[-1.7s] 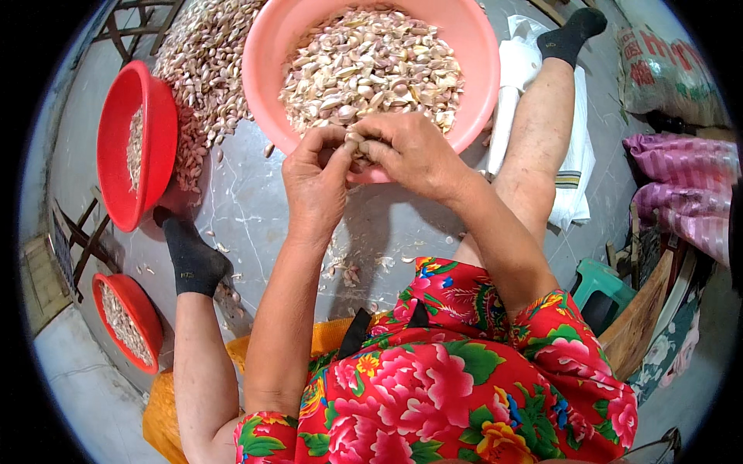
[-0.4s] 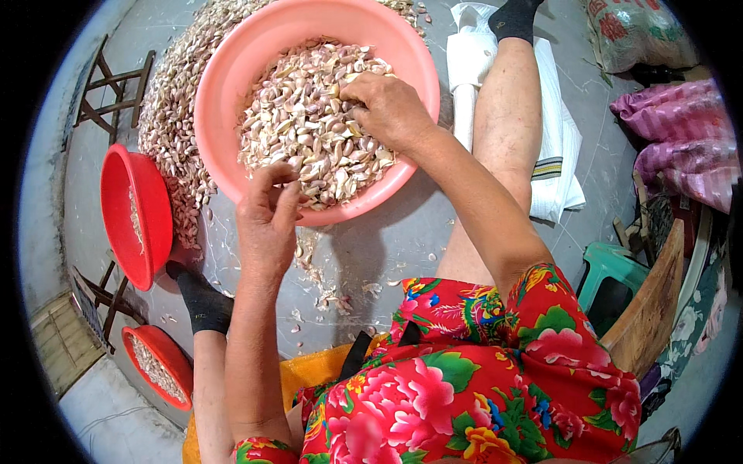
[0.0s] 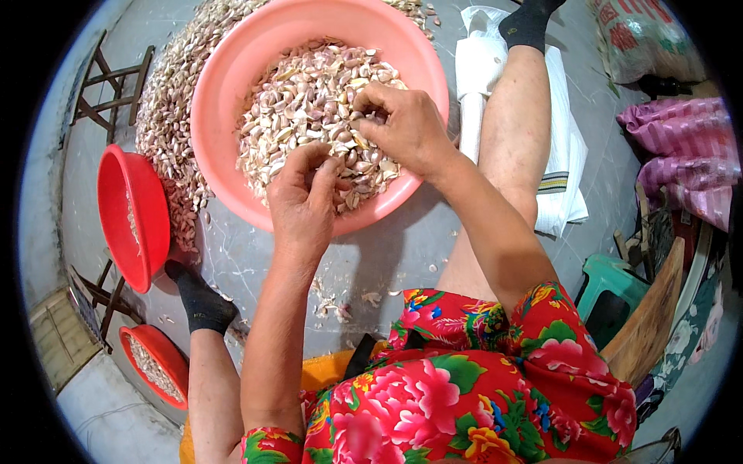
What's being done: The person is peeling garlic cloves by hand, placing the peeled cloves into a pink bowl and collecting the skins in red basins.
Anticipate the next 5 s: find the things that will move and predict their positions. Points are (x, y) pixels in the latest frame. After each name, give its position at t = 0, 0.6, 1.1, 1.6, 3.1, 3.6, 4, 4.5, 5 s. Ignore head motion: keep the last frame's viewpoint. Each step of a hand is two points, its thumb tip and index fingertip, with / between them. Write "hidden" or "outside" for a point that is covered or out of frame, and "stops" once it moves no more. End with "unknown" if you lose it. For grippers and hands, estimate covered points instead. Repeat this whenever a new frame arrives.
garlic clove: (358, 118) (350, 125) (348, 132) (352, 141) hidden hidden hidden hidden hidden
left hand: (332, 162)/(332, 148) (346, 131)/(351, 123) (346, 136)/(354, 127) (345, 145)/(354, 134) (323, 145)/(332, 138) (190, 167)/(196, 150) (193, 172)/(195, 157) (200, 174)/(202, 160) (229, 159)/(225, 148)
right hand: (359, 122)/(362, 110) (364, 130)/(365, 118) (365, 137)/(359, 123) (361, 148)/(358, 135) (370, 119)/(367, 105) (327, 182)/(314, 159) (307, 189)/(293, 182) (369, 85)/(353, 76) (401, 72)/(391, 60)

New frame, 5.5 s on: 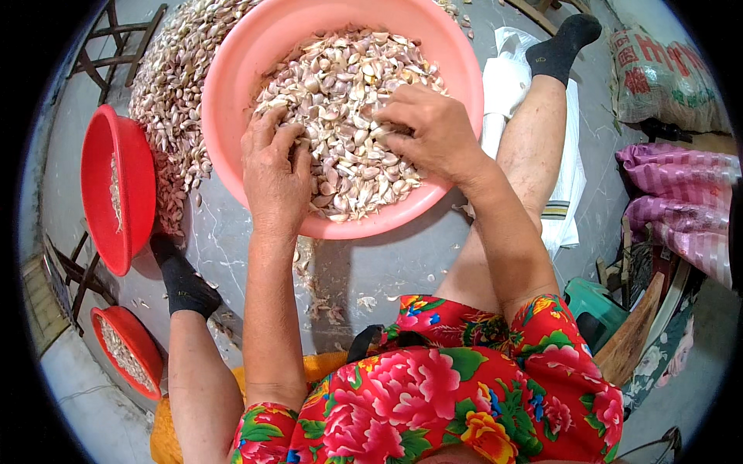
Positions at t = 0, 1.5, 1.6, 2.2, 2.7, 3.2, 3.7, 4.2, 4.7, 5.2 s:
garlic clove: hidden hidden hidden hidden hidden hidden (391, 104) (366, 121) (361, 130) (361, 136)
left hand: (300, 144)/(298, 129) (278, 133)/(276, 118) (281, 132)/(277, 117) (279, 133)/(277, 120) (275, 133)/(275, 117) (274, 133)/(274, 119) (269, 132)/(268, 116) (350, 139)/(352, 116) (349, 138)/(350, 128) (347, 138)/(349, 134)
right hand: (391, 130)/(388, 121) (357, 146)/(355, 142) (356, 147)/(352, 141) (343, 162)/(346, 160) (419, 105)/(418, 98) (356, 133)/(350, 116) (393, 110)/(388, 99) (373, 129)/(371, 84) (363, 138)/(360, 82) (362, 140)/(360, 86)

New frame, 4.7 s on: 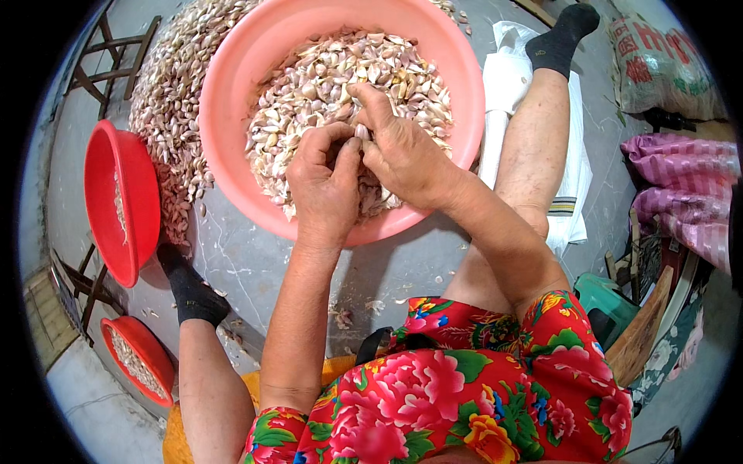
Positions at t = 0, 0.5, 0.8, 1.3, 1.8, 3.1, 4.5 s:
garlic clove: (362, 133) (362, 139) (360, 139) (351, 147) (339, 159) (325, 148) (329, 153)
left hand: (351, 142)/(351, 132) (348, 142)/(351, 137) (347, 140)/(349, 138) (343, 144)/(342, 141) (329, 149)/(330, 153) (321, 148)/(332, 152) (314, 147)/(328, 151)
right hand: (365, 141)/(359, 85) (364, 144)/(359, 90) (363, 144)/(358, 92) (356, 152)/(349, 106) (342, 167)/(340, 123) (336, 142)/(325, 149) (337, 154)/(334, 146)

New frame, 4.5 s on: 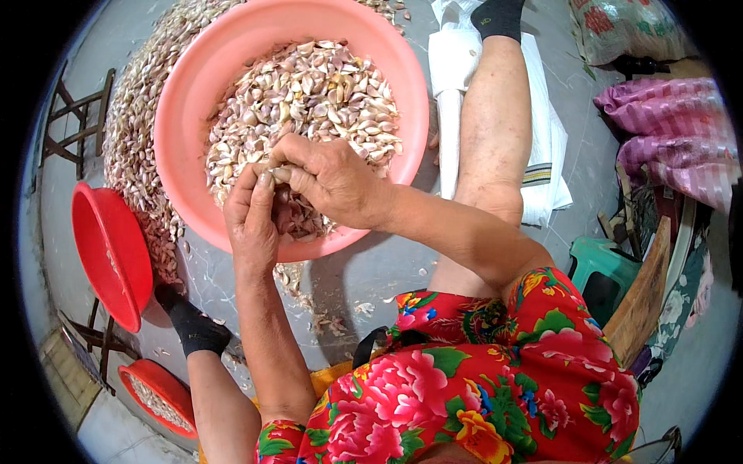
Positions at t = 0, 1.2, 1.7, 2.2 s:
garlic clove: (279, 174) (277, 172) (285, 179) (294, 179)
left hand: (263, 172)/(278, 172) (265, 172)/(282, 173) (279, 176)/(298, 180) (290, 184)/(303, 196)
right hand: (285, 173)/(281, 167) (282, 170)/(281, 165) (301, 182)/(285, 170) (305, 189)/(288, 176)

